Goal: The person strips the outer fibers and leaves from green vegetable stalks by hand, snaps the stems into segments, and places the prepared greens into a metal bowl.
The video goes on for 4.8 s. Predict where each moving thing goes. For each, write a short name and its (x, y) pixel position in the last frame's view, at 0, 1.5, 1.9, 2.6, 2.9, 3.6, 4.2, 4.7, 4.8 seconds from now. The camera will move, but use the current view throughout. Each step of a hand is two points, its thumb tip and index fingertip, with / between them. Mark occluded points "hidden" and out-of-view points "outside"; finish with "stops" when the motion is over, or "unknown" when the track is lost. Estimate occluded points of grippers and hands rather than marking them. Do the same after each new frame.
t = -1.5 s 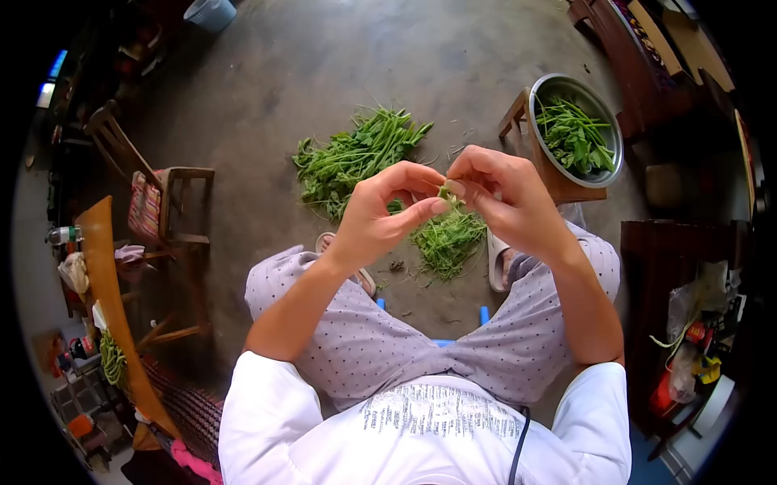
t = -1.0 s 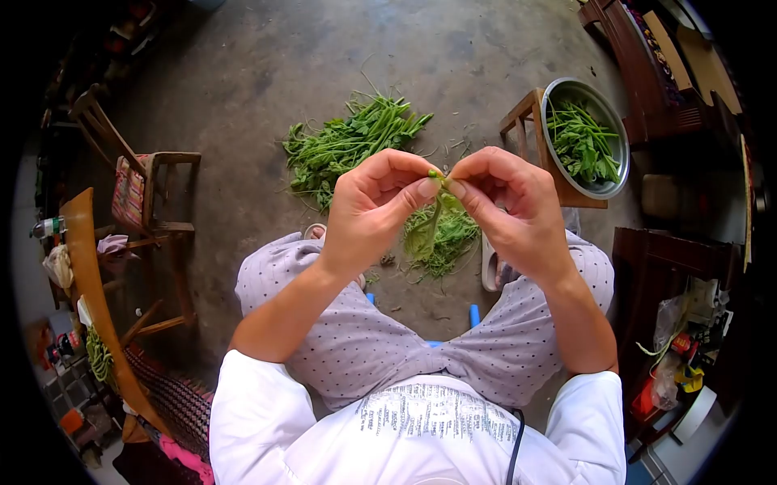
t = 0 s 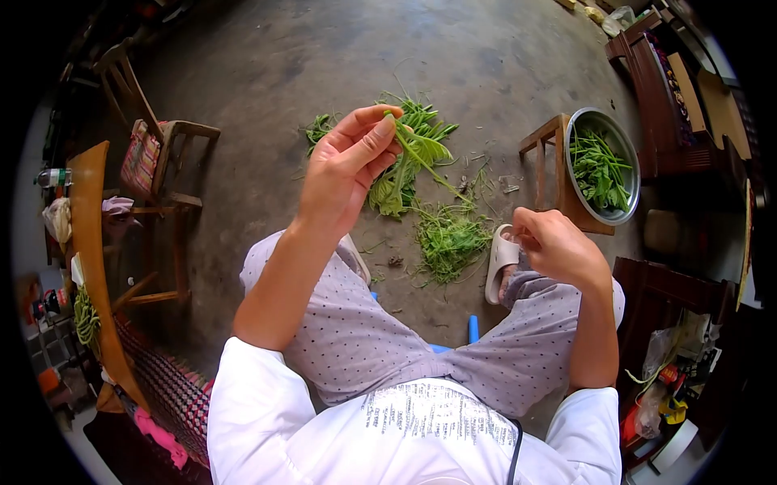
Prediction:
small leafy green shoot: (410, 145) (466, 188) (464, 180) (459, 189) (465, 192) (438, 170) (453, 220) (443, 219) (445, 219)
left hand: (380, 120)/(393, 111) (461, 199)/(463, 186) (456, 199)/(467, 189) (435, 166)/(446, 160) (441, 166)/(452, 160) (404, 138)/(424, 135) (431, 166)/(446, 164) (444, 180)/(458, 179) (446, 180)/(459, 181)
right hand: (529, 242)/(526, 234) (488, 204)/(486, 194) (487, 205)/(486, 196) (563, 162)/(547, 160) (563, 168)/(559, 160) (500, 231)/(482, 210) (500, 222)/(480, 209) (480, 214)/(473, 203) (476, 212)/(476, 205)

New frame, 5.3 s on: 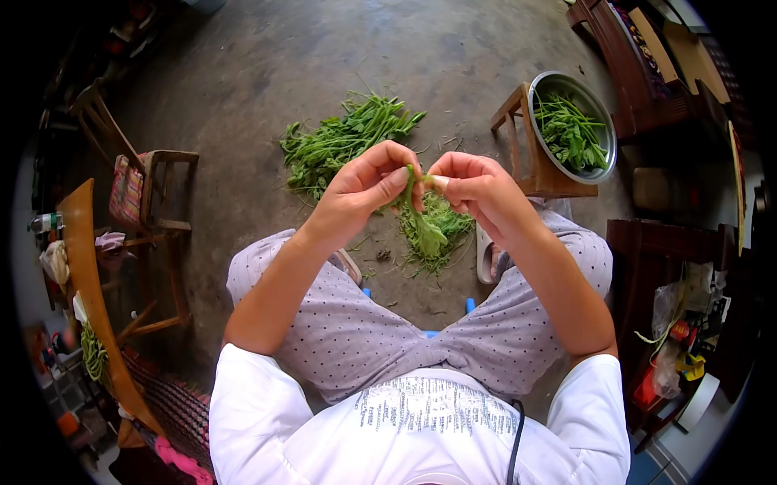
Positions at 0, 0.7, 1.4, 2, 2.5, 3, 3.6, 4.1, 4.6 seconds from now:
small leafy green shoot: (415, 204) (431, 153) hidden hidden hidden hidden hidden hidden hidden
long thick green stalk with leafy tip: hidden hidden hidden (390, 129) (479, 141) (453, 158) (431, 159) (383, 159) (371, 146)
left hand: (404, 173)/(414, 169) (404, 149)/(408, 138) (368, 158)/(367, 153) (377, 134)/(374, 136) (458, 168)/(457, 134) (420, 169)/(430, 151) (430, 177)/(431, 144) (357, 126)/(372, 114) (328, 118)/(339, 108)
right hand: (436, 180)/(429, 182) (459, 185)/(463, 183) (489, 215)/(462, 184) (463, 180)/(461, 165) (496, 124)/(479, 110) (508, 134)/(496, 172) (449, 137)/(449, 158) (443, 175)/(453, 173) (461, 130)/(461, 155)

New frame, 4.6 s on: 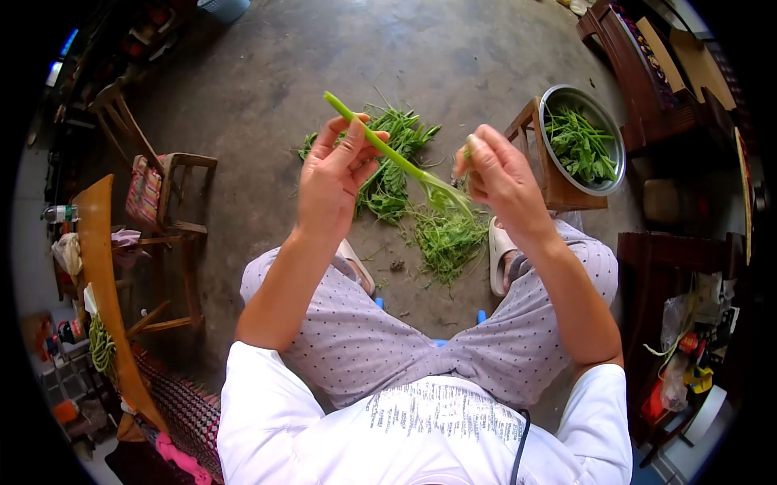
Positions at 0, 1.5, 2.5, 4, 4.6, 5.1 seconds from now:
long thick green stalk with leafy tip: (391, 154) (387, 150) (417, 183) (352, 170) (285, 162) (302, 165)
left hand: (351, 127)/(362, 118) (381, 163)/(387, 150) (407, 167)/(417, 151) (312, 131)/(331, 117) (217, 133)/(229, 112) (258, 129)/(266, 111)
right hand: (473, 141)/(474, 164) (460, 172)/(469, 178) (430, 177)/(444, 187) (457, 211)/(447, 202) (513, 213)/(514, 211) (519, 203)/(519, 192)

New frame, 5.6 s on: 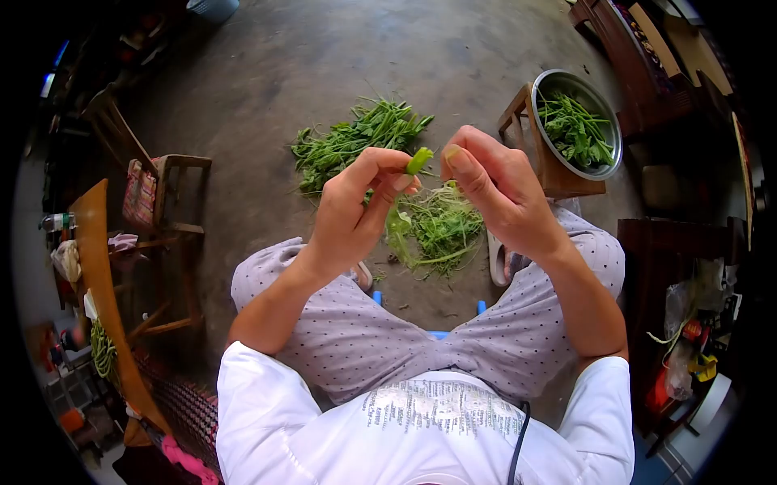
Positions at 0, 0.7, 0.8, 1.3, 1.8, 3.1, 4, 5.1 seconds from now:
long thick green stalk with leafy tip: (409, 173) (401, 180) (395, 181) (360, 164) (395, 186) (372, 171) (339, 144) (360, 160)
left hand: (403, 177)/(407, 164) (391, 165)/(388, 146) (385, 165)/(385, 134) (319, 131)/(333, 121) (359, 146)/(370, 139) (307, 127)/(329, 121) (315, 128)/(323, 116) (344, 145)/(365, 138)
right hand: (446, 160)/(457, 177) (415, 175)/(429, 189) (415, 178)/(431, 190) (432, 186)/(443, 187) (394, 184)/(412, 171) (415, 189)/(426, 173) (442, 187)/(437, 182) (497, 203)/(498, 195)

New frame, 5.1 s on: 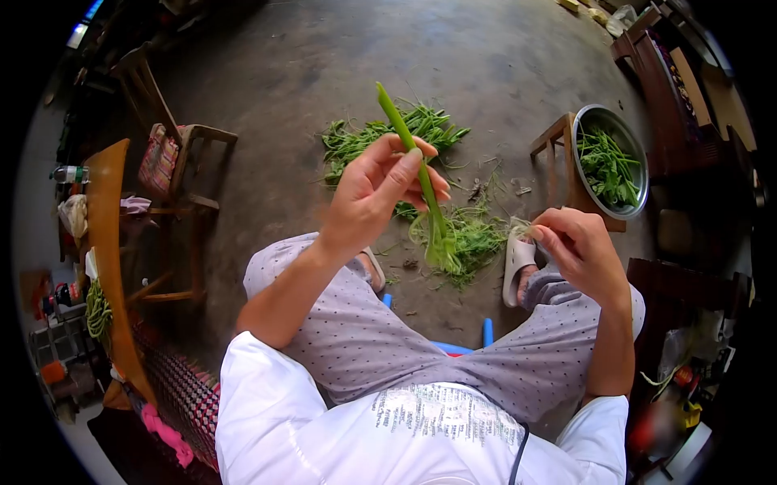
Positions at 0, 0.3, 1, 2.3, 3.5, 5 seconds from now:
long thick green stalk with leafy tip: (420, 170) (456, 196) (487, 209) (346, 139) (352, 159) (417, 216)
left hand: (408, 152)/(427, 148) (458, 202)/(468, 200) (470, 224)/(475, 206) (301, 109)/(321, 105) (335, 107)/(324, 104) (445, 197)/(454, 187)
right hand: (539, 233)/(540, 225) (534, 229)/(534, 216) (516, 203)/(517, 199) (517, 239)/(520, 237) (444, 220)/(439, 211) (486, 204)/(473, 202)

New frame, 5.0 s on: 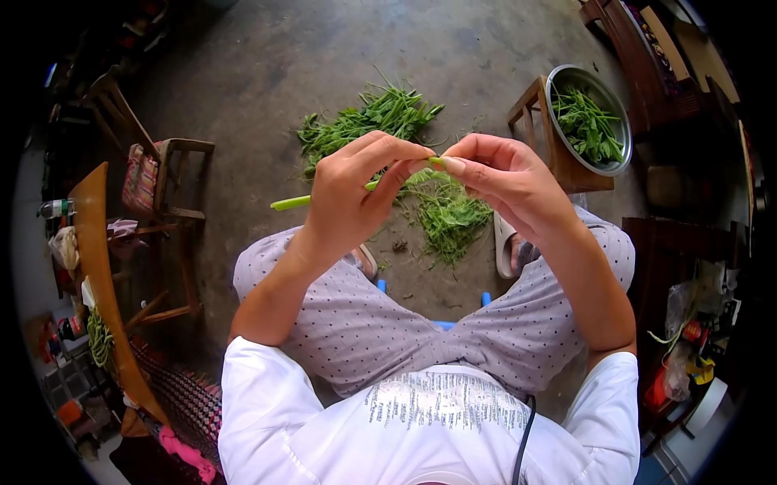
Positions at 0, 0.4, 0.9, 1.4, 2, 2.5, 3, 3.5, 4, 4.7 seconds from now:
long thick green stalk with leafy tip: (386, 184) (397, 191) (394, 196) (379, 161) (407, 177) (434, 192) (425, 185) (420, 166) (414, 158) (426, 165)
left hand: (413, 162)/(421, 151) (417, 161)/(423, 150) (414, 151)/(418, 142) (316, 103)/(335, 99) (378, 131)/(377, 101) (430, 181)/(407, 122) (426, 199)/(416, 119) (398, 181)/(418, 116) (388, 169)/(405, 120) (397, 176)/(431, 147)
right hand: (454, 161)/(442, 163) (463, 152)/(447, 155) (440, 169)/(441, 172) (463, 210)/(464, 200) (433, 160)/(418, 172) (444, 141)/(416, 150) (466, 117)/(454, 138) (446, 170)/(441, 153) (444, 165)/(451, 148) (439, 182)/(439, 164)

